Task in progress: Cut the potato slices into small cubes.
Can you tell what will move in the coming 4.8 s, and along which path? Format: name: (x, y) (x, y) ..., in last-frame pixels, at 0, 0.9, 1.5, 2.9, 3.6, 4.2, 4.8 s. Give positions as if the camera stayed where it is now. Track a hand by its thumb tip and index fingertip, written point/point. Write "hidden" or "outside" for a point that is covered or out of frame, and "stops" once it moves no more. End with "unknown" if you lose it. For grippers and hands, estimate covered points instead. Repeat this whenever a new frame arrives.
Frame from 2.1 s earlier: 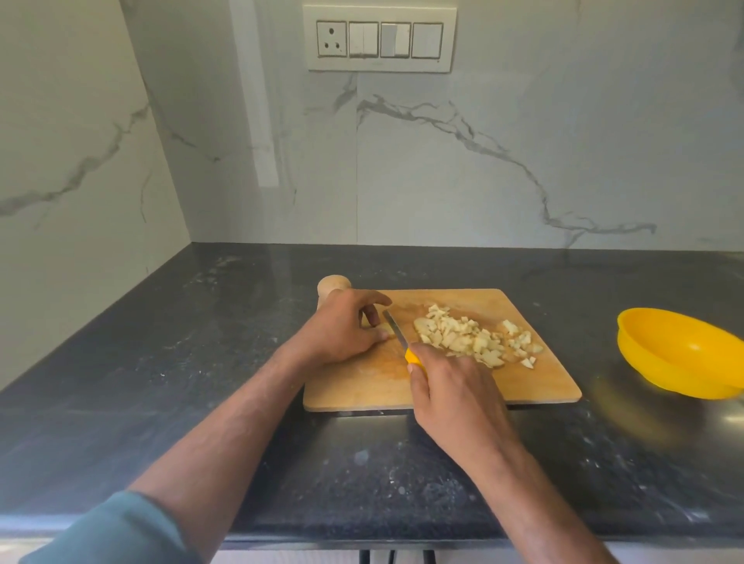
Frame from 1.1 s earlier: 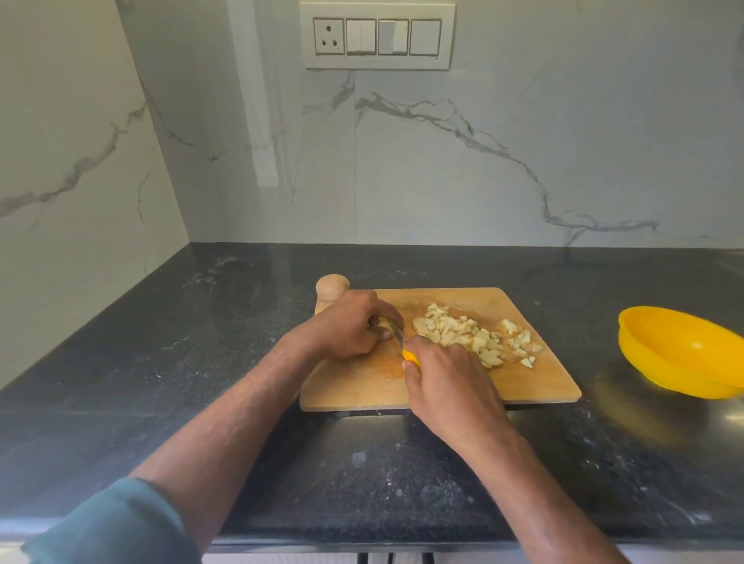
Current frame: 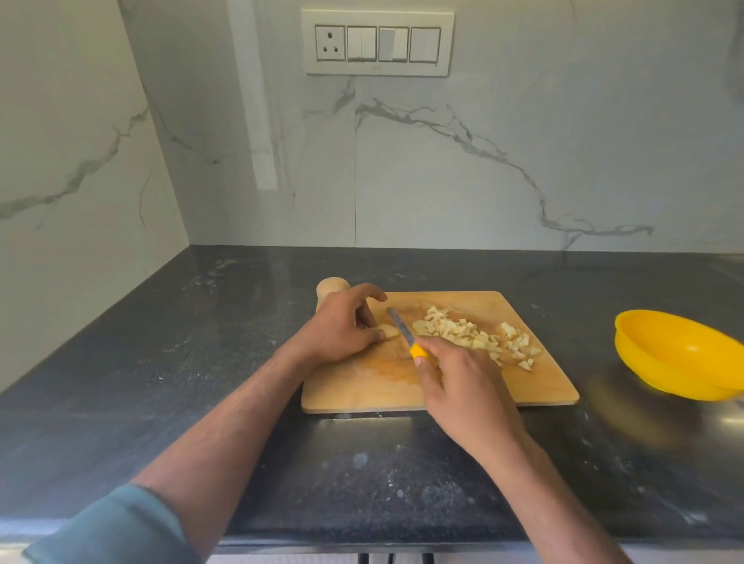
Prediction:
small knife with yellow handle: (413, 343) (400, 348) (427, 357) (395, 354) (395, 347) (393, 350) (402, 363)
left hand: (384, 333)/(386, 298) (381, 333)/(395, 321) (381, 332)/(394, 320) (378, 335)/(390, 329) (375, 337)/(372, 312) (376, 335)/(376, 312) (373, 333)/(385, 327)
right hand: (416, 352)/(409, 337) (399, 348)/(394, 324) (441, 368)/(428, 354) (396, 361)/(387, 335) (395, 358)/(389, 336) (391, 357)/(385, 330) (407, 376)/(397, 353)

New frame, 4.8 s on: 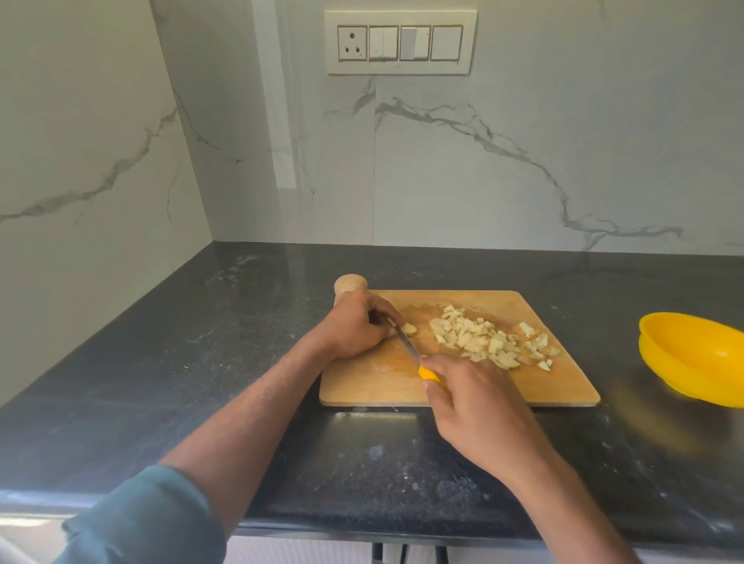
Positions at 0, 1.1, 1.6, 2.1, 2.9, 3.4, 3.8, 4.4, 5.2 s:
small knife with yellow handle: (418, 359) (445, 341) (440, 345) (434, 350) (416, 341) (417, 342) (413, 337) (414, 344) (414, 349)
left hand: (390, 330)/(402, 324) (418, 321)/(419, 323) (389, 335)/(404, 322) (400, 333)/(399, 314) (400, 332)/(392, 315) (402, 330)/(394, 319) (403, 331)/(394, 324) (403, 330)/(394, 320) (397, 328)/(392, 318)
right hand: (424, 373)/(414, 350) (450, 353)/(444, 334) (440, 358)/(435, 336) (430, 365)/(425, 341) (412, 350)/(410, 328) (413, 349)/(413, 330) (409, 343)/(409, 323) (411, 348)/(408, 329) (410, 361)/(407, 342)

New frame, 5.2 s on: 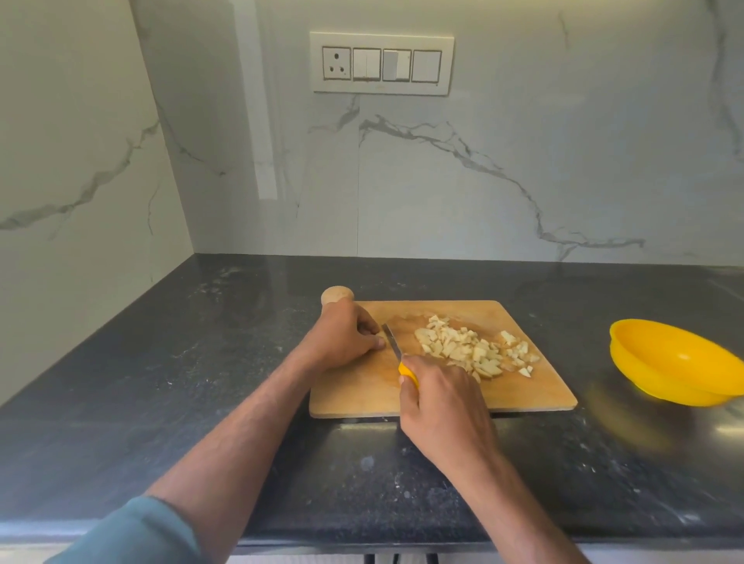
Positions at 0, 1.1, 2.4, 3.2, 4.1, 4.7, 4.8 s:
small stack of potato slices: (382, 338) (385, 337) (383, 337) (384, 337) (379, 331) (369, 325) (368, 327)
left hand: (383, 338)/(378, 329) (386, 339)/(381, 331) (378, 339)/(375, 333) (378, 339)/(377, 334) (373, 328)/(373, 329) (362, 319)/(367, 324) (361, 317)/(365, 322)

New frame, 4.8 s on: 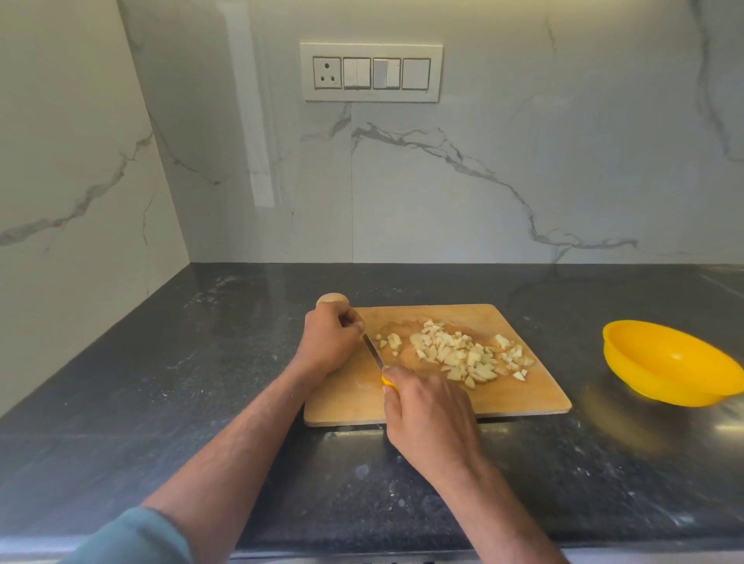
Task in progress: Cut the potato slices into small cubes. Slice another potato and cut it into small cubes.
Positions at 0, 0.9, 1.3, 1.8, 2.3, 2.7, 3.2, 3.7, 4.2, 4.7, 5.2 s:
small knife with yellow handle: (382, 367) (421, 356) (439, 346) (441, 341) (436, 344) (422, 348) (445, 339) (426, 347) (423, 343) (419, 349) (422, 342)
whole brown potato: (332, 302) (332, 302) (332, 302) (332, 302) (332, 302) (332, 302) (332, 302) (334, 306) (349, 288) (377, 323) (372, 333)
pile of diced potato: (465, 352) (468, 349) (480, 344) (483, 344) (479, 342) (479, 344) (482, 343) (477, 347) stops
left hand: (355, 324)/(360, 328) (376, 341)/(375, 340) (376, 341)/(375, 341) (377, 340)/(376, 340) (376, 341)/(376, 340) (376, 341)/(377, 339) (376, 341)/(376, 340) (347, 306)/(319, 275) (336, 275)/(348, 282) (391, 334)/(390, 308) (388, 352)/(384, 319)
right hand: (381, 379)/(378, 356) (423, 366)/(422, 356) (448, 357)/(444, 351) (443, 345)/(444, 336) (437, 348)/(436, 345) (427, 352)/(423, 342) (448, 350)/(445, 347) (426, 354)/(425, 339) (426, 349)/(427, 331) (421, 352)/(421, 336) (424, 355)/(424, 332)

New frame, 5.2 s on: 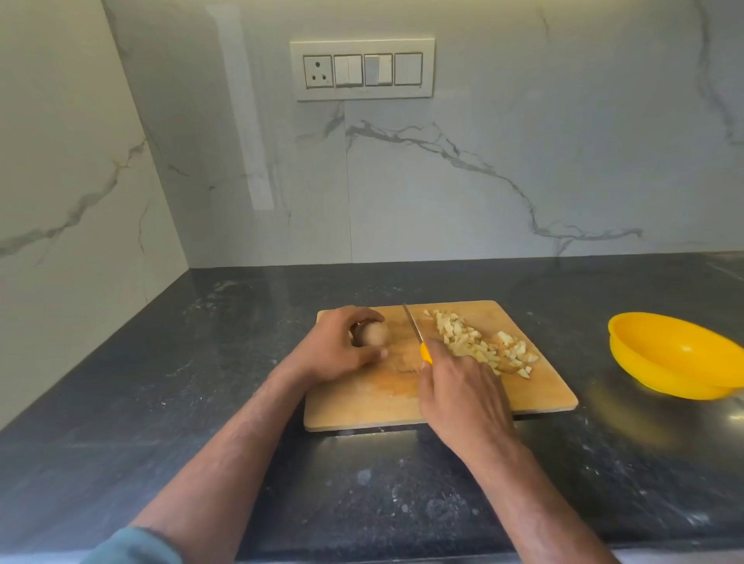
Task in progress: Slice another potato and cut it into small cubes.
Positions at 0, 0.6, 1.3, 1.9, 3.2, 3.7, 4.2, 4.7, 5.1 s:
small knife with yellow handle: (422, 342) (411, 348) (410, 346) (405, 347) (408, 372) (412, 349) (408, 346) (407, 351) (406, 360)
right hand: (424, 355)/(424, 332) (411, 362)/(409, 331) (411, 368)/(409, 336) (402, 358)/(402, 324) (413, 388)/(402, 356) (410, 359)/(409, 327) (406, 360)/(405, 328) (405, 365)/(403, 333) (405, 373)/(400, 341)

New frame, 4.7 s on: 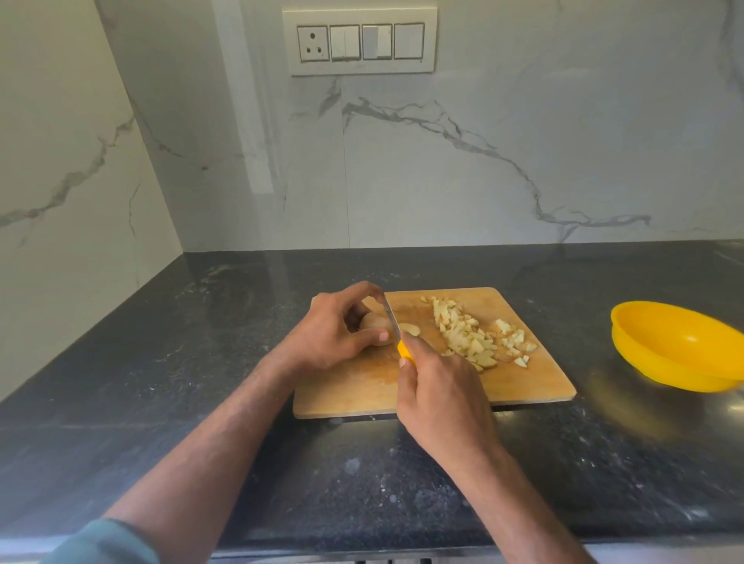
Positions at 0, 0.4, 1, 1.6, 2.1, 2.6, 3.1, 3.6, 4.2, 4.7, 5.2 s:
small knife with yellow handle: (400, 338) (399, 348) (392, 344) (393, 344) (398, 347) (404, 342) (394, 334) (391, 337) (383, 334) (382, 334) (384, 340)
whole brown potato: (375, 327) (373, 325) (373, 325) (373, 324) (370, 323) stops
left hand: (390, 333)/(386, 302) (387, 330)/(392, 307) (384, 329)/(388, 306) (383, 325)/(387, 309) (375, 316)/(385, 305) (370, 323)/(367, 297) (381, 333)/(368, 306) (381, 327)/(376, 295) (375, 326)/(376, 292) (376, 326)/(378, 307) (377, 328)/(376, 309)
right hand: (398, 353)/(396, 320) (397, 361)/(393, 328) (391, 353)/(386, 332) (393, 362)/(388, 353) (406, 353)/(395, 342) (403, 352)/(398, 328) (392, 350)/(391, 317) (387, 355)/(386, 319) (383, 349)/(382, 315) (384, 343)/(378, 332) (388, 357)/(384, 355)

